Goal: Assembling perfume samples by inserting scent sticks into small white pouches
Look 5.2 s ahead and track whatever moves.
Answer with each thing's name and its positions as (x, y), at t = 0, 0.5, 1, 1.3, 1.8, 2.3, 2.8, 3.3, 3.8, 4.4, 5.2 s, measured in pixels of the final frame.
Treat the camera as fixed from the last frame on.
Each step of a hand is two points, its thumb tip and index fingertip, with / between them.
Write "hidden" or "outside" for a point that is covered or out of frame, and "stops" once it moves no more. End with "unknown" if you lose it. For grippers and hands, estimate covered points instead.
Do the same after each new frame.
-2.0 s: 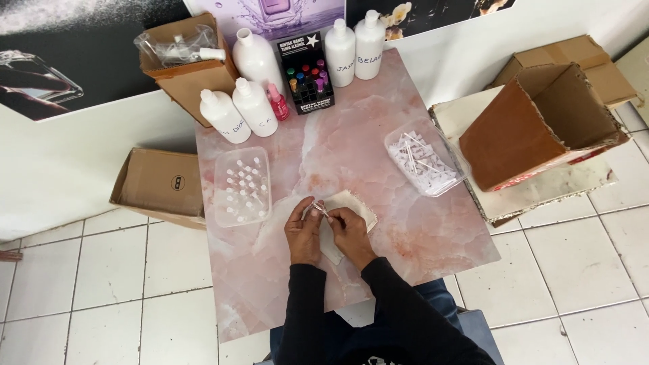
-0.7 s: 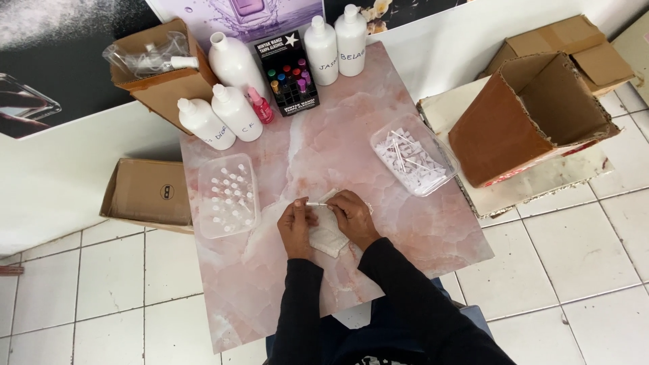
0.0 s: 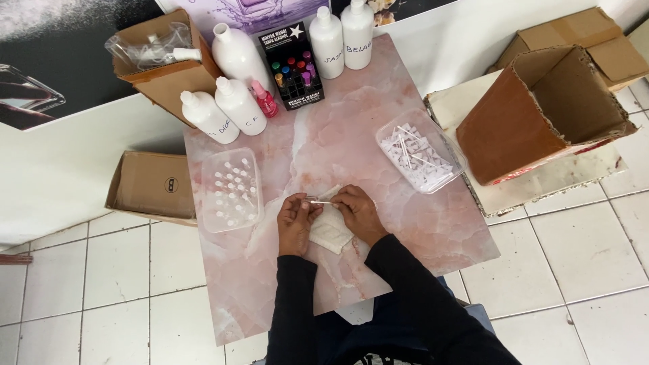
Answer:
left hand: (307, 201)/(306, 194) (302, 197)/(302, 190) (314, 205)/(312, 197) (322, 211)/(319, 203) (319, 201)/(319, 198) (326, 213)/(321, 204) (322, 201)/(321, 197) (324, 213)/(316, 200) (304, 199)/(314, 197) (322, 210)/(319, 202) (328, 208)/(320, 197)

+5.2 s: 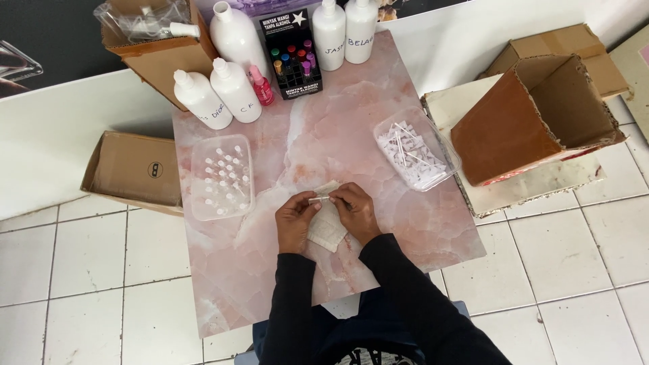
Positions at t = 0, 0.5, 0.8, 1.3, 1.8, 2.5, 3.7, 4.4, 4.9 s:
left hand: (322, 203)/(314, 191) (320, 205)/(313, 192) (320, 205)/(314, 192) (310, 196)/(305, 191) (307, 200)/(303, 180) (307, 190)/(312, 192) (307, 197)/(308, 189) (304, 193)/(308, 192) (313, 199)/(311, 191)

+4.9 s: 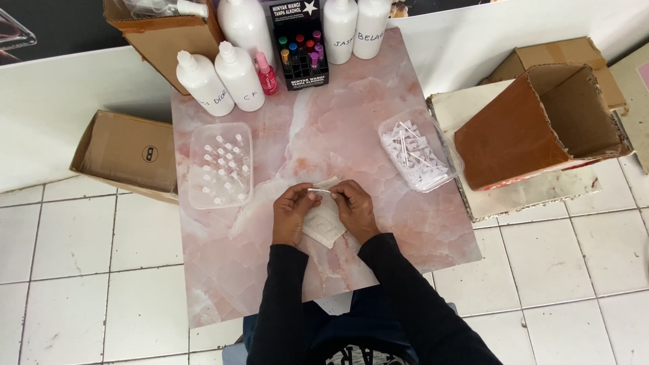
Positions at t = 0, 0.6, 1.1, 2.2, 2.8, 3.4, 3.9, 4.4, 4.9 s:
white scent stick with cap: (321, 191) (327, 193) (327, 191) (329, 191) (331, 189) (335, 186) (326, 192) (327, 176) (348, 163)
left hand: (314, 192)/(312, 184) (329, 200)/(325, 188) (319, 198)/(318, 187) (323, 197)/(325, 187) (325, 200)/(319, 190) (323, 197)/(317, 186) (323, 199)/(321, 186) (317, 195)/(312, 183) (314, 192)/(307, 182)
right hand: (334, 190)/(329, 191) (338, 185)/(336, 180) (338, 186)/(334, 184) (336, 187)/(331, 184) (341, 184)/(339, 180) (348, 181)/(349, 179) (333, 188)/(332, 185) (341, 171)/(340, 166) (342, 194)/(357, 177)

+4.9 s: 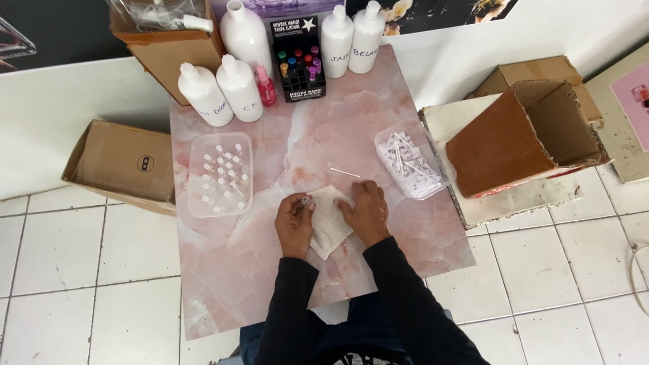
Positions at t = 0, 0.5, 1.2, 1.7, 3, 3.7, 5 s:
small clear sample vial: (306, 202) (310, 206) (300, 204) (298, 209) hidden hidden (286, 215)
cream cloth: (329, 221) (327, 222) (309, 219) (304, 219) (314, 228) (319, 218) (318, 223)
left hand: (313, 202)/(305, 192) (318, 204)/(306, 194) (302, 207)/(299, 190) (302, 205)/(297, 195) (304, 199)/(308, 214) (300, 199)/(306, 219) (273, 212)/(279, 227)
right hand: (339, 204)/(353, 187) (331, 201)/(331, 205) (308, 196)/(306, 193) (309, 210)/(306, 193) (312, 214)/(306, 198) (327, 201)/(317, 195) (319, 196)/(310, 181)

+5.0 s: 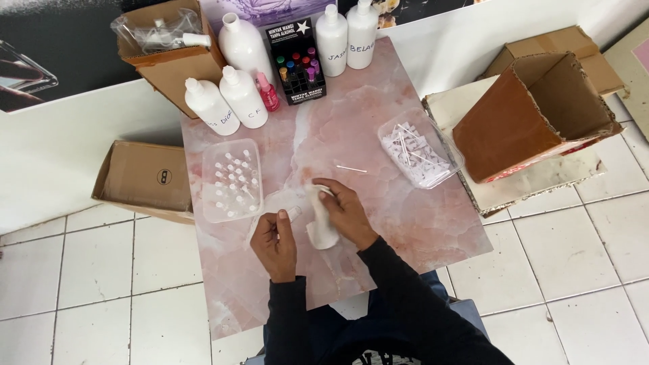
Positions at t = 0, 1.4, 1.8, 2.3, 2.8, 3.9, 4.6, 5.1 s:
small clear sample vial: (291, 213) (306, 212) (311, 209) (308, 206) (309, 210) hidden hidden hidden
cream cloth: (321, 218) (320, 212) (320, 212) (320, 212) (320, 212) (306, 210) stops
left hand: (278, 211)/(286, 225) (305, 213)/(305, 208) (309, 214)/(311, 209) (309, 214)/(309, 210) (307, 215)/(308, 210) (330, 190)/(332, 184) (410, 165)/(407, 164) (391, 169)/(394, 161)
right hand: (322, 193)/(312, 178) (321, 205)/(323, 197) (314, 207)/(313, 201) (313, 206)/(311, 193) (315, 204)/(317, 194) (373, 197)/(367, 189) (406, 154)/(407, 153) (417, 154)/(413, 142)

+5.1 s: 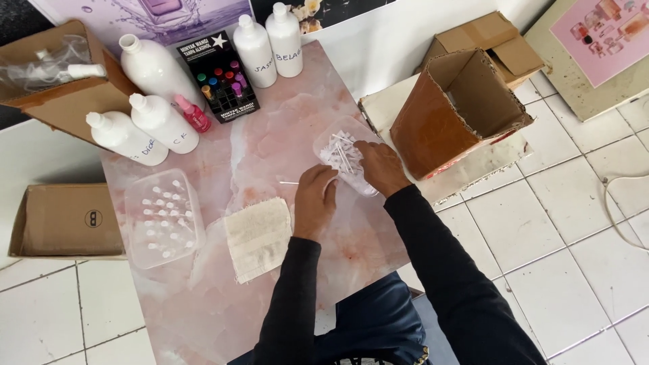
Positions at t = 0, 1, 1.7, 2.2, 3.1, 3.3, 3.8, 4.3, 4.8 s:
small clear sample vial: hidden (279, 222) (288, 223) (290, 224) (289, 223) (285, 223) (255, 240) stops
white scent stick with cap: hidden (346, 163) (305, 210) (294, 218) (288, 215) (284, 216) (252, 232) stops
left hand: (335, 181)/(337, 173) (292, 217)/(286, 208) (302, 219)/(292, 212) (300, 218)/(293, 213) (298, 220)/(291, 213) (294, 221)/(289, 213) (264, 234)/(258, 228) stops
right hand: (361, 160)/(357, 148) (351, 161)/(342, 153) (291, 209)/(290, 206) (295, 214)/(287, 213) (292, 217)/(287, 216) (289, 218)/(283, 217) (254, 236)/(250, 234) (253, 234)/(250, 236) (255, 234)/(250, 228)

